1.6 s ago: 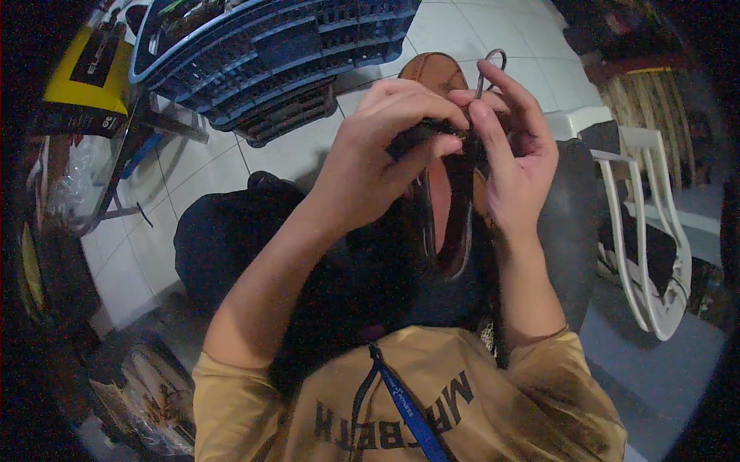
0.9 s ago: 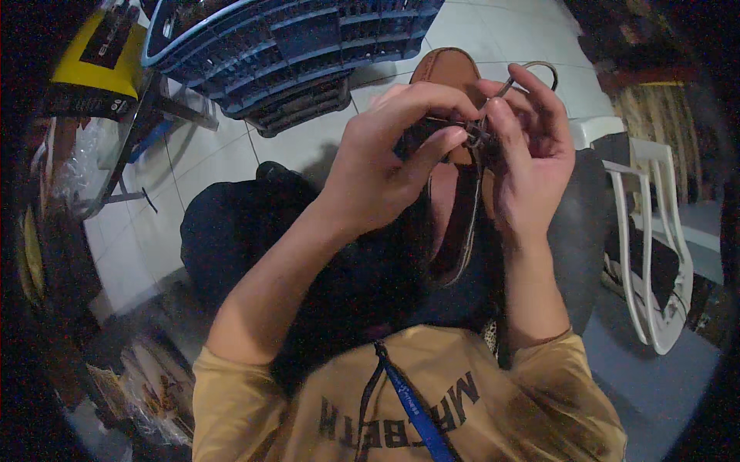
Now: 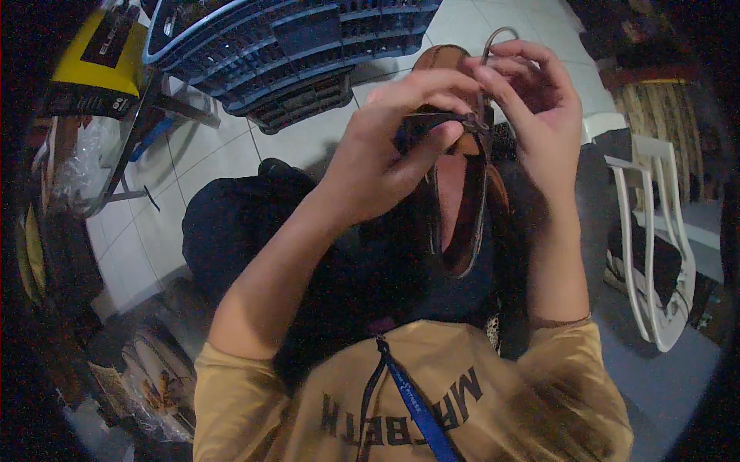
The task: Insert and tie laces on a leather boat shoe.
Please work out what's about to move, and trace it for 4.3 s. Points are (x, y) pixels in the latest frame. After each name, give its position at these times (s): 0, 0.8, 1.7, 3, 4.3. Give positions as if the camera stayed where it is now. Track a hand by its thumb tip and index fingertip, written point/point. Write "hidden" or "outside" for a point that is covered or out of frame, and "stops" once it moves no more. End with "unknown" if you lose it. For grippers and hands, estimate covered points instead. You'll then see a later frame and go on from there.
brown leather lace: (483, 95) (452, 114) (488, 104) (483, 97) (479, 119)
left hand: (458, 126)/(468, 106) (432, 117)/(424, 78) (466, 140)/(470, 107) (458, 132)/(478, 120) (449, 153)/(468, 100)
right hand: (485, 71)/(490, 45) (459, 126)/(469, 114) (491, 97)/(498, 60) (485, 79)/(494, 33) (470, 153)/(493, 81)

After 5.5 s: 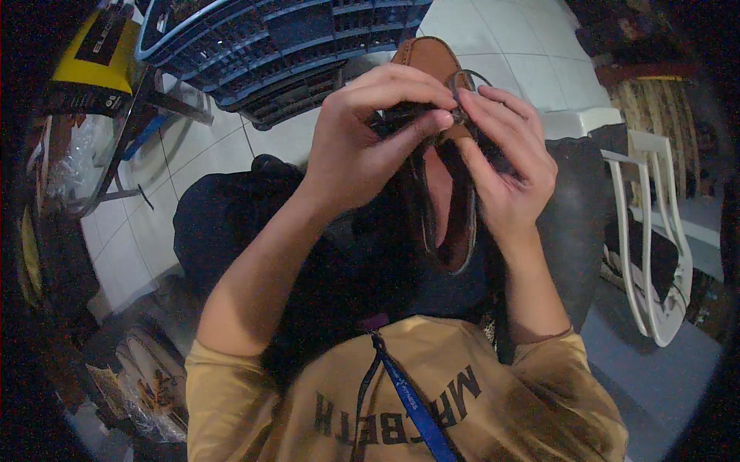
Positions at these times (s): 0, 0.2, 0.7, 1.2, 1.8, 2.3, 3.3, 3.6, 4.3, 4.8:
brown leather lace: (459, 106) (459, 105) (460, 115) (457, 117) (440, 113) (452, 113) (468, 115) (464, 116) (461, 118) (463, 110)
left hand: (446, 123)/(447, 105) (442, 123)/(445, 104) (435, 123)/(462, 103) (435, 124)/(456, 106) (400, 101)/(410, 84) (426, 120)/(432, 89) (450, 137)/(453, 109) (449, 136)/(452, 111) (451, 138)/(456, 112) (446, 123)/(446, 95)
right hand: (461, 134)/(464, 99) (459, 137)/(464, 93) (466, 132)/(486, 113) (466, 133)/(470, 121) (466, 138)/(475, 125) (466, 138)/(479, 119) (476, 127)/(484, 109) (472, 122)/(473, 106) (469, 119)/(477, 101) (490, 105)/(486, 72)

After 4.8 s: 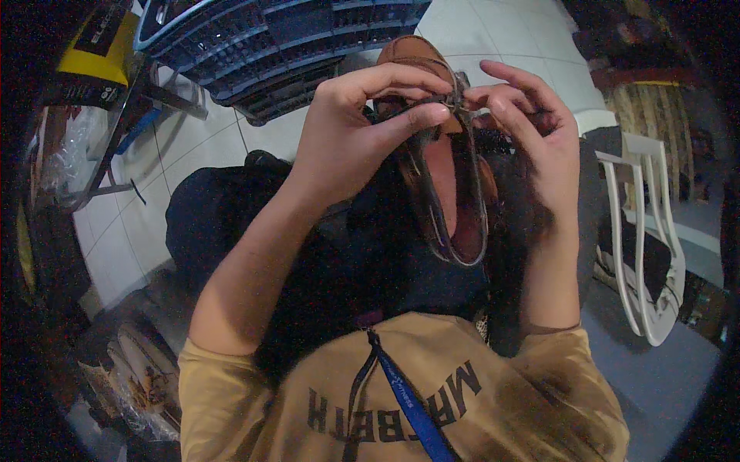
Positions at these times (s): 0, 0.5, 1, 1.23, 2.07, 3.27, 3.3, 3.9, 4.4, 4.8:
brown leather boat shoe: (439, 150) (440, 149) (435, 149) (437, 148) (440, 159) (435, 174) (435, 175) (428, 179) (447, 190) (462, 180)
brown leather lace: (459, 106) (459, 111) (457, 108) (462, 105) (466, 120) (430, 107) (426, 103) (437, 119) (454, 118) (473, 124)
left hand: (442, 119)/(442, 91) (438, 113)/(440, 94) (438, 116)/(440, 86) (443, 160)/(465, 85) (438, 135)/(450, 116) (360, 61)/(375, 51) (345, 45)/(360, 37) (424, 70)/(448, 46) (433, 137)/(501, 85) (451, 153)/(542, 101)
right hand: (486, 101)/(483, 69) (471, 124)/(480, 85) (463, 138)/(482, 61) (462, 130)/(482, 53) (467, 148)/(495, 94) (458, 170)/(467, 155) (458, 169)/(467, 154) (438, 169)/(444, 147) (443, 142)/(446, 124) (461, 147)/(471, 106)

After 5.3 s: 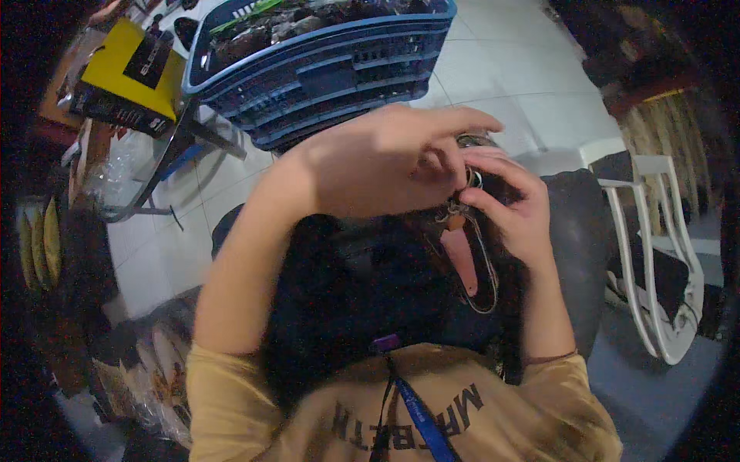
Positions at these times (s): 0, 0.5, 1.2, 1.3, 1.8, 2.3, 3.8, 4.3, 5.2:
brown leather lace: (469, 179) (458, 179) (459, 188) (459, 188) (460, 185) (458, 186) (455, 186) (469, 180) (470, 176)
left hand: (446, 186)/(492, 138) (460, 175)/(469, 155) (453, 169)/(454, 161) (452, 170)/(454, 163) (458, 175)/(460, 162) (456, 172)/(457, 160) (452, 171)/(459, 161) (462, 162)/(463, 150) (459, 157)/(461, 144)
right hand: (460, 197)/(461, 157) (464, 184)/(480, 135) (466, 185)/(464, 173) (466, 187)/(464, 175) (467, 185)/(466, 174) (465, 187)/(467, 172) (466, 187)/(486, 152) (498, 196)/(504, 163) (481, 168)/(481, 154)

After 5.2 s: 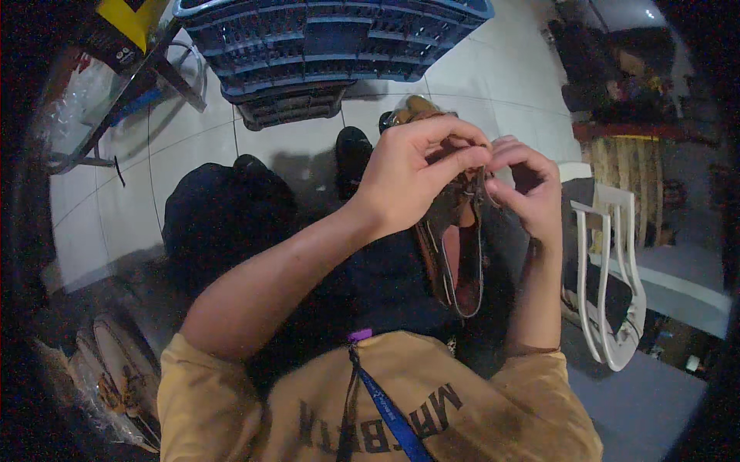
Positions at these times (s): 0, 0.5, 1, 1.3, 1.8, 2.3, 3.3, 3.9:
brown leather boat shoe: (452, 217) (452, 217) (460, 223) (468, 229) (466, 231) (469, 225) stops
brown leather lace: (481, 178) (485, 184) (497, 205) (502, 215) (492, 219) (487, 206) (491, 196) (493, 191)
left hand: (480, 159)/(482, 146) (476, 154)/(478, 139) (493, 182)/(495, 167) (496, 186)/(504, 171) (496, 186)/(501, 166) (479, 209)/(494, 169) (471, 194)/(472, 161) (481, 191)/(479, 160)
right hand: (490, 172)/(495, 160) (481, 187)/(482, 177) (492, 211)/(492, 198) (492, 219)/(493, 205) (492, 207)/(497, 207) (487, 214)/(495, 212) (487, 207)/(499, 206) (495, 203)/(501, 199)

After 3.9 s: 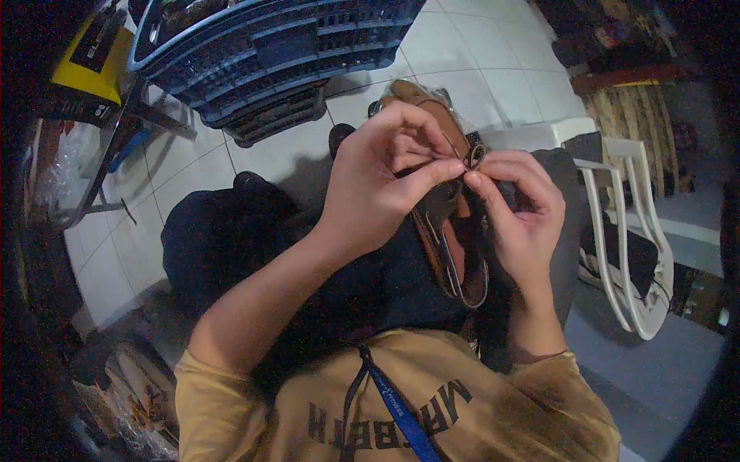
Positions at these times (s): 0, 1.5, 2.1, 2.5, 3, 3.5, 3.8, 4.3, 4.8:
left hand: (453, 167)/(442, 133) (453, 158)/(425, 126) (450, 171)/(430, 130) (450, 167)/(430, 136) (449, 170)/(449, 156) (447, 170)/(446, 132) (449, 173)/(459, 132) (460, 178)/(459, 124) (458, 168)/(454, 130)
right hand: (473, 176)/(479, 170) (459, 170)/(473, 158) (469, 170)/(477, 160) (468, 169)/(476, 157) (467, 180)/(475, 164) stops

